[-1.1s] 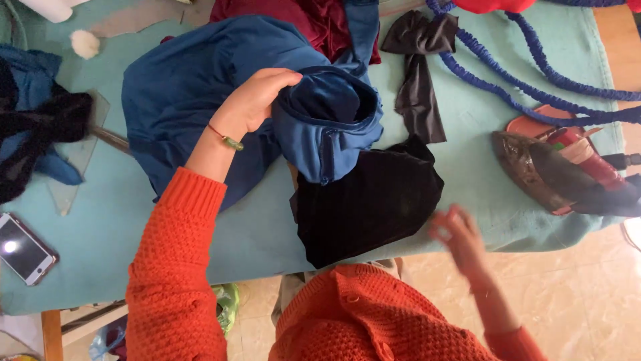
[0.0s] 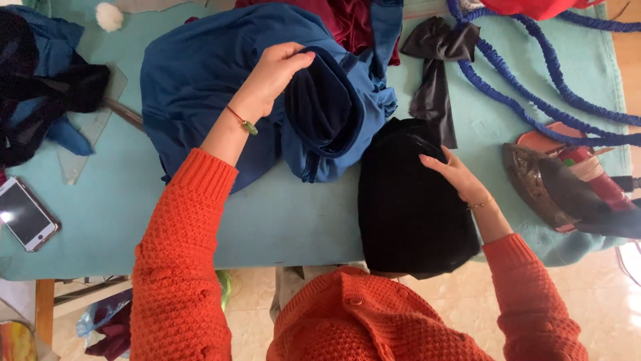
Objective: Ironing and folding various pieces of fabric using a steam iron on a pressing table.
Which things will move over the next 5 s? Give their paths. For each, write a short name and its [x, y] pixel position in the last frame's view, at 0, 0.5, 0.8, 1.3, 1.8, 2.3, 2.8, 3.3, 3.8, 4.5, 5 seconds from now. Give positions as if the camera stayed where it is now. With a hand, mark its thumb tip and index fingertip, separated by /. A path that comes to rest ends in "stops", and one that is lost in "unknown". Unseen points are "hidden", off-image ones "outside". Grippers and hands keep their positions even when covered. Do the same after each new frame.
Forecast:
blue satin garment: [268, 92] [268, 91] [282, 90] [299, 89] [302, 86] [310, 81] [318, 80] [311, 84] stops
left hand: [315, 56]/[291, 69] [340, 49]/[326, 63] unknown
right hand: [424, 158]/[427, 156] [362, 88]/[368, 77] unknown

